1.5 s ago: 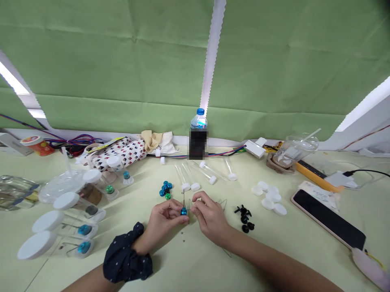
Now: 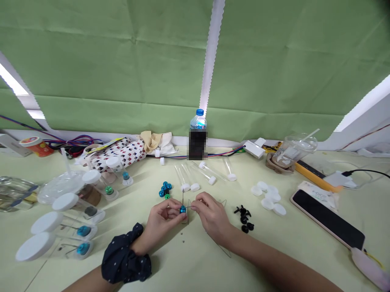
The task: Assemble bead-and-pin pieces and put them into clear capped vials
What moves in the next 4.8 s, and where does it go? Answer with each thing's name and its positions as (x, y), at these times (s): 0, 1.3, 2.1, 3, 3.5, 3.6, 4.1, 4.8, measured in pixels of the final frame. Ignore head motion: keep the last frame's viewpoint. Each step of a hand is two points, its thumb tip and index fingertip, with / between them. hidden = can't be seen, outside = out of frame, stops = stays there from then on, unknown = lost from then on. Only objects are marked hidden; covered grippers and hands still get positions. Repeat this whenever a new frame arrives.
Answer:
blue bead with metal pin: (182, 209) (182, 209) (182, 207) (182, 207) (179, 203) stops
left hand: (185, 215)/(180, 214) (185, 216)/(179, 214) (184, 213)/(182, 209) (185, 212)/(183, 207) (180, 208)/(181, 200) (180, 207)/(181, 200) (179, 207)/(179, 200) (179, 206)/(181, 196)
right hand: (197, 206)/(193, 210) (198, 204)/(193, 210) (196, 206)/(192, 211) (196, 207)/(193, 212) (196, 207)/(194, 211) (195, 209)/(194, 213) (195, 216)/(197, 220) (199, 217)/(202, 221)

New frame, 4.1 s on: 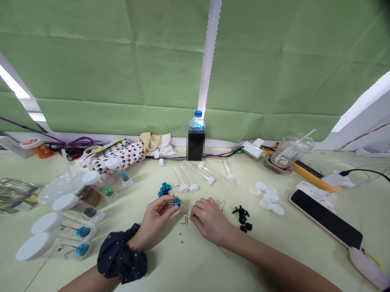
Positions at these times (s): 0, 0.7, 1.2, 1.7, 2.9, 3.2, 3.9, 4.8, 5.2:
blue bead with metal pin: (177, 202) (177, 202) (177, 202) (178, 203) (179, 204) (179, 204) (178, 202) (181, 209) (182, 212)
thin metal hex key: (191, 213) (195, 206) (195, 206) (197, 208) (201, 209) (201, 209) (201, 209) hidden hidden
small black stemmed piece: hidden hidden hidden hidden hidden hidden (233, 209) (190, 211) (190, 213)
left hand: (177, 207)/(178, 201) (177, 207)/(180, 197) (177, 206)/(178, 200) (179, 207)/(180, 201) (180, 209)/(181, 201) (179, 208)/(180, 201) (177, 207)/(178, 199) (181, 213)/(181, 204) (182, 216)/(183, 209)
right hand: (193, 216)/(195, 220) (198, 217)/(200, 222) (198, 219)/(201, 222) (201, 209)/(201, 215) (221, 221)/(218, 225) (241, 205)/(235, 203) (242, 209)/(237, 211) (191, 216)/(190, 212) (190, 218)/(189, 213)

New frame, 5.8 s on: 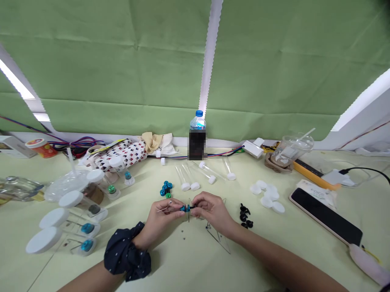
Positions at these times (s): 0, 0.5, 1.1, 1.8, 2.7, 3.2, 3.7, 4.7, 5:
left hand: (184, 213)/(182, 210) (182, 211)/(179, 208) (183, 212)/(180, 209) (183, 212)/(181, 209) (182, 213)/(179, 209) (183, 215)/(180, 210) (181, 208)/(181, 206) (179, 206)/(176, 205) (178, 203)/(173, 206)
right hand: (191, 211)/(193, 207) (193, 209)/(193, 203) (194, 203)/(194, 202) (194, 206)/(195, 211) (192, 212)/(194, 210) (193, 205)/(195, 212) (193, 209)/(194, 204) (196, 202)/(196, 205) (196, 205)/(194, 196)

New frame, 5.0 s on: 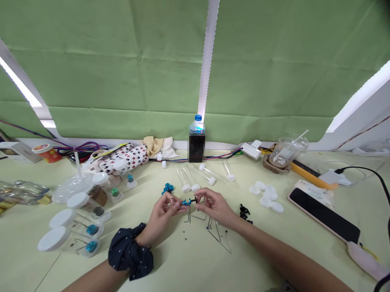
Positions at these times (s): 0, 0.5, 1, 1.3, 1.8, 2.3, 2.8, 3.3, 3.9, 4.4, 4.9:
blue bead with metal pin: (186, 203) (186, 204) (186, 204) (187, 206) (188, 207) (188, 208) (187, 208) (186, 209) stops
small black stemmed piece: (194, 200) (193, 202) (193, 203) (194, 203) (194, 206) (195, 206) (194, 206) (194, 207) stops
left hand: (180, 203)/(175, 206) (182, 206)/(172, 208) (182, 206)/(172, 208) (182, 207)/(172, 209) (184, 208)/(173, 211) (183, 207)/(173, 211) (183, 208)/(171, 211) (182, 209)/(170, 212) stops
right hand: (197, 205)/(195, 197) (196, 205)/(194, 201) (194, 208)/(194, 204) (195, 208)/(195, 204) (196, 204)/(197, 207) (195, 210)/(196, 208) (194, 214)/(197, 210) (195, 214)/(198, 215) (196, 213)/(199, 208) (196, 211)/(196, 206) (196, 208)/(196, 208)

